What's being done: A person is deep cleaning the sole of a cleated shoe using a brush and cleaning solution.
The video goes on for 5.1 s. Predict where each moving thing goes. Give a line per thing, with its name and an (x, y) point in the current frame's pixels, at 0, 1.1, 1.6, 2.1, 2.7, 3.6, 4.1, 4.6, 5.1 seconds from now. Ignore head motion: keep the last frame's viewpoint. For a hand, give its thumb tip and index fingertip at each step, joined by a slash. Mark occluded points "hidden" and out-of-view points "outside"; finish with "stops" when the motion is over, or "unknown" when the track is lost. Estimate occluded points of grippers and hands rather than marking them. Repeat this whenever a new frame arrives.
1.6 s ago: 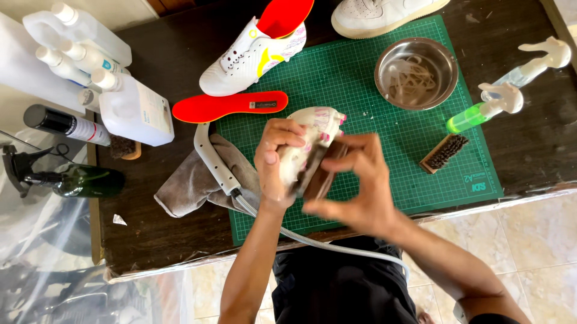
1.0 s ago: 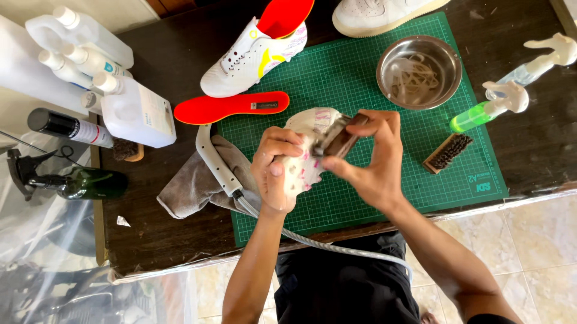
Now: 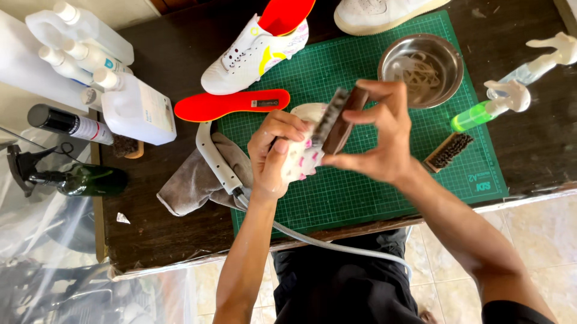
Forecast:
white cleat with pink studs: (303, 144) (299, 144) (309, 142) (314, 147) (313, 143) (312, 145) (311, 147) (320, 149) (319, 152)
dark wooden scrub brush: (340, 121) (321, 155) (333, 146) (339, 145) (330, 163) (340, 152) (339, 142) (347, 147) (345, 154)
left hand: (283, 144)/(305, 143) (281, 142)/(302, 141) (283, 160)/(308, 149) (287, 166)/(314, 156) (279, 158)/(306, 151) (268, 164)/(287, 152) (269, 177)/(290, 164) (294, 193)/(303, 176) (303, 202)/(310, 183)
right hand: (320, 167)/(345, 129) (311, 179)/(331, 140) (316, 190)/(342, 151) (331, 179)/(352, 147) (324, 183)/(341, 148) (328, 177)/(346, 149) (328, 157)/(345, 137) (343, 149)/(350, 144) (342, 156)/(349, 150)

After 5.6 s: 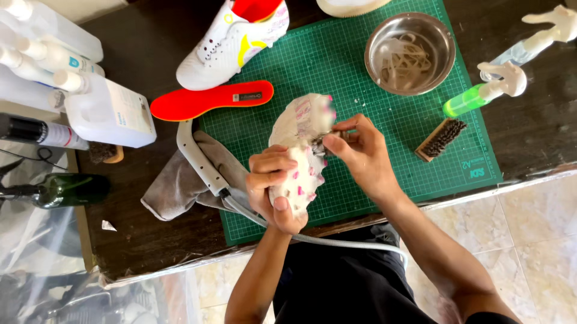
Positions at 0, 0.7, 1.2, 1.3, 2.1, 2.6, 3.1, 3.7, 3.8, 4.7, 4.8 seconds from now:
white cleat with pink studs: (298, 151) (272, 130) (270, 126) (268, 133) (276, 125) (285, 121) (279, 123) (279, 123) (278, 122) (286, 127) (283, 127)
dark wooden scrub brush: (328, 141) (310, 117) (310, 117) (300, 115) (312, 129) (313, 126) (309, 124) (313, 123) (298, 149) (332, 115) (310, 146)
left hand: (280, 201)/(287, 179) (231, 126)/(253, 111) (234, 109)/(254, 99) (238, 113)/(256, 105) (244, 109)/(264, 105) (250, 109)/(266, 103) (243, 115)/(258, 109) (245, 116)/(260, 110) (241, 116)/(257, 110) (246, 124)/(260, 117) (245, 127)/(258, 118)
right hand: (325, 144)/(334, 135) (309, 128)/(320, 115) (303, 132)/(316, 108) (303, 132)/(313, 111) (304, 158)/(311, 98) (297, 169)/(312, 122) (293, 168)/(303, 124) (299, 154)/(319, 111) (290, 184)/(300, 139) (318, 144)/(340, 107) (303, 178)/(322, 130)

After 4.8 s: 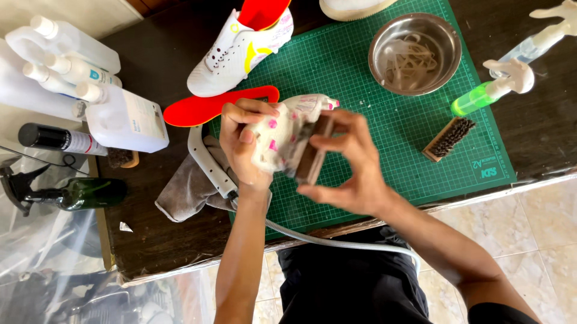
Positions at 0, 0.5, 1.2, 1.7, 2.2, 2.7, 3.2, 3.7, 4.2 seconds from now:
white cleat with pink studs: (284, 131) (284, 137) (286, 142) (283, 142) (283, 145) (278, 142) (277, 144) (269, 144) (269, 142)
dark wooden scrub brush: (310, 149) (311, 150) (326, 125) (331, 118) (328, 121) (320, 128) (318, 136) (314, 140) (310, 141)
left hand: (247, 132)/(260, 123) (236, 144)/(245, 136) (239, 155)/(248, 146) (236, 155)/(244, 147) (238, 156)/(248, 147) (231, 155)/(242, 148) (231, 155)/(242, 148) (221, 153)/(234, 145) (217, 151)/(227, 145)
right hand: (304, 181)/(322, 134) (306, 168)/(318, 130) (315, 139)/(335, 117) (315, 137)/(334, 115) (315, 144)/(327, 125) (312, 155)/(326, 129) (313, 156)/(329, 129) (312, 154)/(326, 125) (307, 152)/(321, 124)

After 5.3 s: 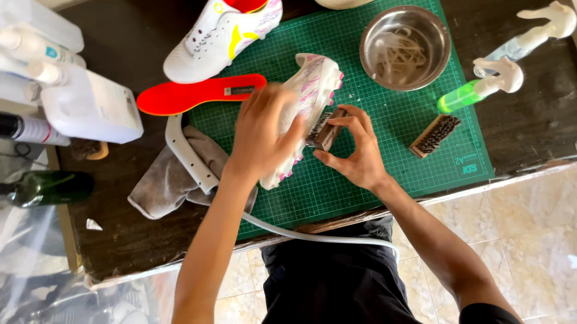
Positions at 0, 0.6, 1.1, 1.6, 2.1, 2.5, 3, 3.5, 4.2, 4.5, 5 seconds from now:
white cleat with pink studs: (302, 112) (300, 126) (279, 160) (303, 141) (300, 138) (293, 143) (297, 143) (294, 140) (289, 137) (286, 138) (271, 123)
dark wooden scrub brush: (326, 129) (336, 139) (337, 139) (323, 150) (306, 174) (309, 166) (317, 158) (311, 157) (301, 160) (300, 159) (308, 118)
left hand: (304, 114)/(296, 102) (350, 107)/(324, 90) (284, 198)/(239, 147) (316, 182)/(278, 149) (290, 175)/(278, 145) (292, 184)/(286, 148) (285, 180)/(293, 144) (285, 182)/(288, 139) (282, 180)/(281, 135) (283, 178)/(280, 133) (271, 153)/(277, 95)
right hand: (316, 156)/(331, 124) (323, 166)/(338, 132) (326, 168)/(343, 132) (308, 189)/(325, 145) (289, 213)/(306, 169) (307, 195)/(308, 178) (320, 182)/(322, 157) (308, 182)/(310, 160) (302, 177)/(302, 147) (300, 186)/(299, 167) (296, 150)/(302, 125)

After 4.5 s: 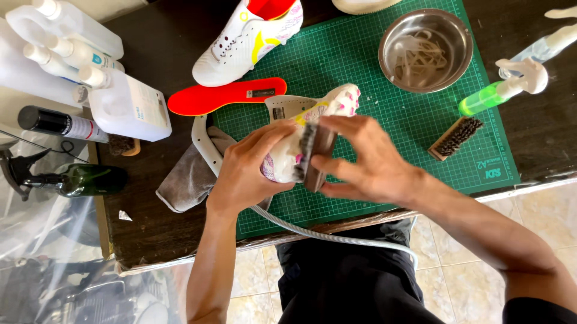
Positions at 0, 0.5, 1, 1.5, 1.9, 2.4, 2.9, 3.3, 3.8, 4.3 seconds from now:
white cleat with pink studs: (302, 135) (287, 120) (275, 113) (278, 112) (289, 110) (290, 115) (294, 111) (292, 109) (305, 109) (308, 109)
dark wooden scrub brush: (315, 155) (322, 116) (311, 109) (325, 97) (318, 111) (330, 106) (321, 128) (322, 122) (328, 120) (331, 122)
left hand: (298, 174)/(296, 129) (287, 149)/(294, 94) (277, 140)/(286, 90) (287, 144)/(287, 89) (288, 145)/(292, 89) (292, 156)/(298, 98) (288, 144)/(295, 84) (291, 145)/(295, 83) (303, 153)/(303, 89) (301, 150)/(301, 87)
right hand: (314, 181)/(313, 162) (311, 147)/(317, 121) (302, 141)/(305, 114) (309, 130)/(317, 100) (307, 133)/(324, 103) (315, 130)/(331, 107) (309, 144)/(323, 126) (314, 141)/(327, 114) (317, 148)/(344, 107) (323, 143)/(345, 114)

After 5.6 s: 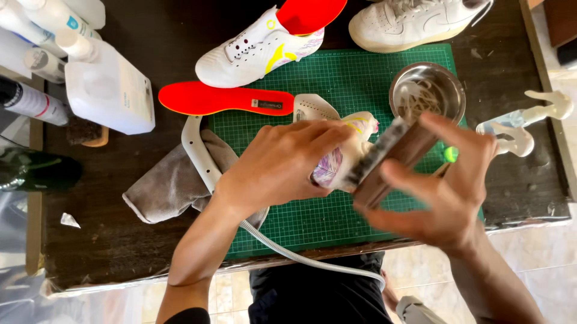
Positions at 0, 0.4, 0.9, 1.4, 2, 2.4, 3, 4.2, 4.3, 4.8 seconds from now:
white cleat with pink studs: (344, 153) (340, 152) (338, 148) (336, 147) (333, 147) (334, 143) (335, 143) (344, 141) (344, 140) (340, 136)
dark wooden scrub brush: (390, 164) (389, 148) (392, 127) (400, 117) (361, 171) (389, 127) (371, 165) (386, 164) (372, 178) (382, 163)
left hand: (324, 188)/(349, 136) (323, 184)/(343, 137) (326, 176)/(341, 124) (335, 179)/(343, 125) (323, 177)/(342, 122) (336, 175)/(340, 122) (327, 172)/(337, 119) (343, 171)/(346, 117) (339, 173)/(347, 116) (339, 172)/(346, 116)
right hand: (349, 202)/(384, 170) (360, 198)/(376, 172) (358, 176)/(373, 141) (366, 167)/(388, 130) (350, 204)/(357, 162) (361, 163)/(383, 129) (353, 189)/(369, 170) (360, 188)/(390, 168) (357, 190)/(371, 186) (368, 178)/(377, 181)

